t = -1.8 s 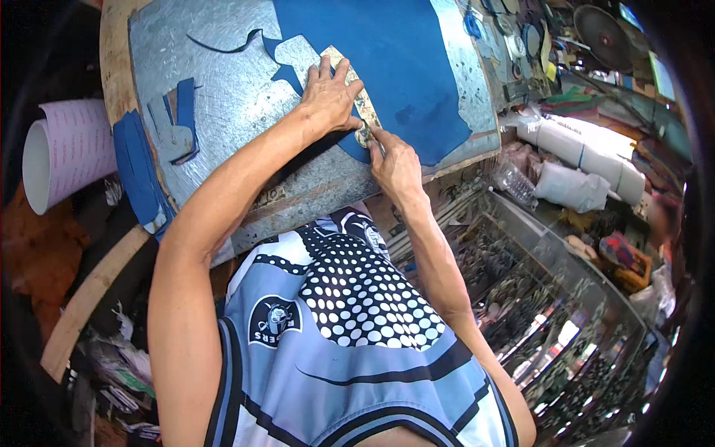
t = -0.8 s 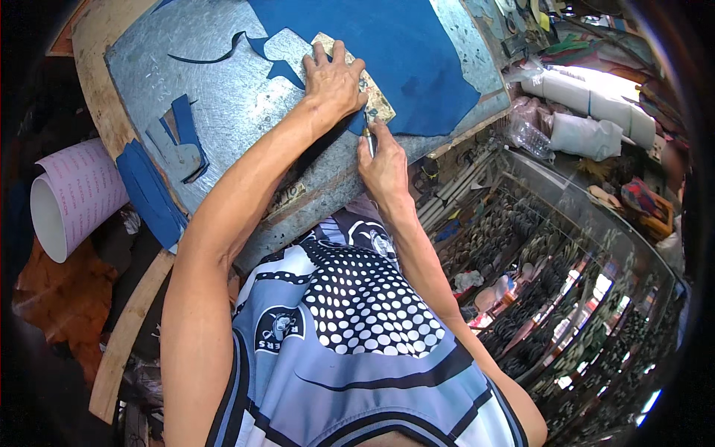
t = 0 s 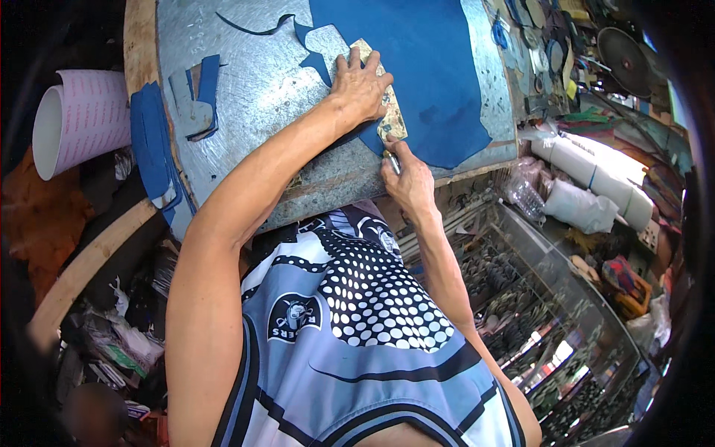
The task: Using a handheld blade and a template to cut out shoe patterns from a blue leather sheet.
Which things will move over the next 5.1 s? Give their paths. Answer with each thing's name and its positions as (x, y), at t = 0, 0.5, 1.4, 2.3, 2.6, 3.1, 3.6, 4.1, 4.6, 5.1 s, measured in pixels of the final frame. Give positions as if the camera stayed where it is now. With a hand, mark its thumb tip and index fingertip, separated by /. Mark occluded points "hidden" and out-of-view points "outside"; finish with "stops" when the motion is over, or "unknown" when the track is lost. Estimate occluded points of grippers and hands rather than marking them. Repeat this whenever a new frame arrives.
handheld cutting blade: (393, 162) (401, 159) (405, 147) (405, 141) (403, 141) (399, 141) (394, 142) (401, 140) (406, 138) (415, 136)
left hand: (381, 110)/(383, 81) (380, 125)/(380, 78) (376, 126)/(375, 75) (376, 130)/(368, 76) (380, 130)/(372, 77) (376, 137)/(374, 79) stops
right hand: (388, 160)/(393, 136) (397, 160)/(394, 144) (416, 152)/(404, 141) (419, 140)/(403, 137) (422, 142)/(405, 138) (420, 143)/(402, 137) (423, 142)/(404, 137) (427, 143)/(408, 138) (429, 138)/(410, 134) (436, 134)/(418, 131)

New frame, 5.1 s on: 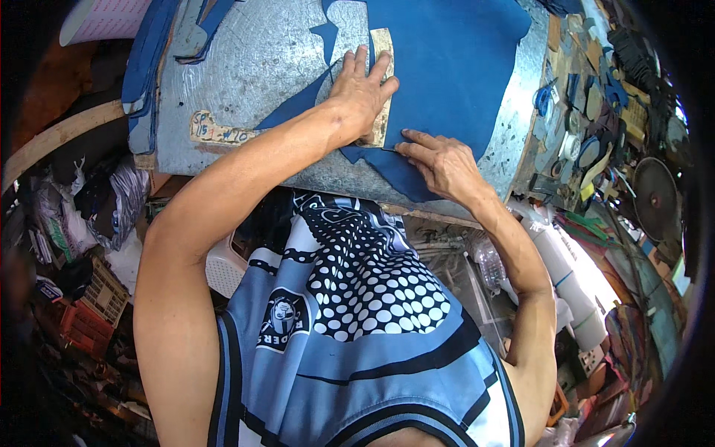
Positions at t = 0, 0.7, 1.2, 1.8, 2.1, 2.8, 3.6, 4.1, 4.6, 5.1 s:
handheld cutting blade: (397, 152) (414, 66) (396, 47) (401, 81) (388, 159) (452, 98) (388, 34) (384, 34) (383, 34) (398, 32)
left hand: (363, 137)/(392, 80) (374, 123)/(389, 67) (372, 125)/(387, 59) (372, 125)/(386, 60) (372, 121)/(387, 56) (379, 105)/(388, 58) (380, 107)/(382, 54) stops
right hand: (420, 160)/(403, 149) (416, 75)/(420, 58) (401, 54)/(404, 40) (405, 90)/(406, 75) (386, 160)/(394, 146) (447, 107)/(452, 90) (395, 36)/(388, 28) (395, 35)/(386, 26) (395, 36)/(385, 28) (405, 34)/(396, 27)

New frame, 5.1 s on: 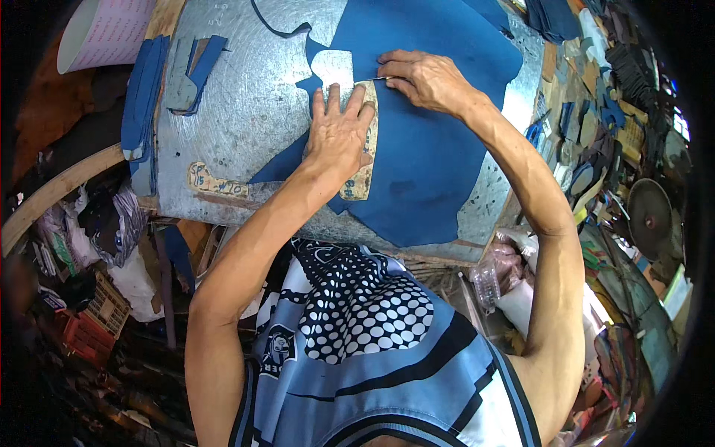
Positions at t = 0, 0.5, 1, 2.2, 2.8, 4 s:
handheld cutting blade: (383, 78) (395, 76) (366, 168) (445, 186) (439, 185) (442, 178)
curved beige pattern template: (366, 142) (366, 142) (369, 132) (451, 162) (443, 164) (448, 155)
blue leather shoe pattern piece: hidden hidden hidden (380, 122) (375, 118) (153, 91)
left hand: (364, 157)/(367, 105) (367, 156)/(369, 105) (328, 175)/(323, 153) (378, 181)/(385, 154) (390, 166)/(387, 141) (155, 80)/(163, 78)
right hand: (390, 81)/(382, 72) (402, 81)/(395, 69) (349, 175)/(382, 156) (432, 173)/(431, 173) (426, 174)/(424, 174) (432, 167)/(430, 167)

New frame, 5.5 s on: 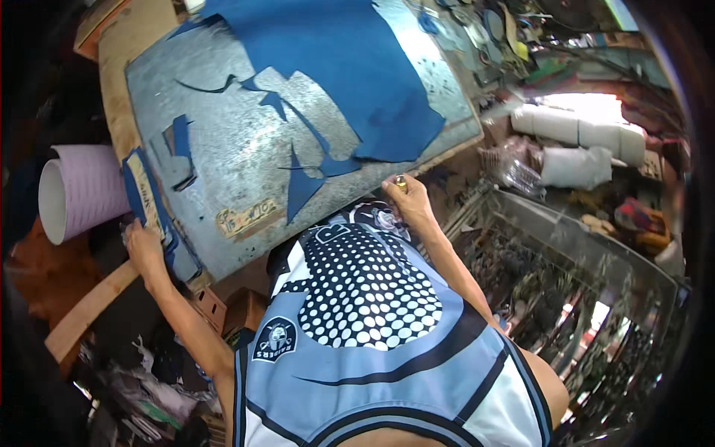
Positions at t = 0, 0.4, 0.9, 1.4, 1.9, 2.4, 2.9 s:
handheld cutting blade: (400, 184) (429, 159) (370, 149) (385, 145) (400, 142) (391, 125) (450, 188)
blue leather offcut strip: (326, 168) (326, 168) (326, 168) (326, 168) (346, 164) (373, 209) (452, 183)
left hand: (144, 226)/(137, 218) (325, 168)/(321, 154) (356, 152)/(359, 142) (356, 150)/(360, 144) (352, 178)/(349, 166) (368, 189)/(362, 187) (439, 169)/(437, 164)
right hand: (384, 185)/(385, 190) (420, 163)/(421, 152) (382, 163)/(372, 148) (399, 186)/(392, 170) (394, 144)/(399, 134) (382, 131)/(394, 122) (436, 186)/(436, 179)

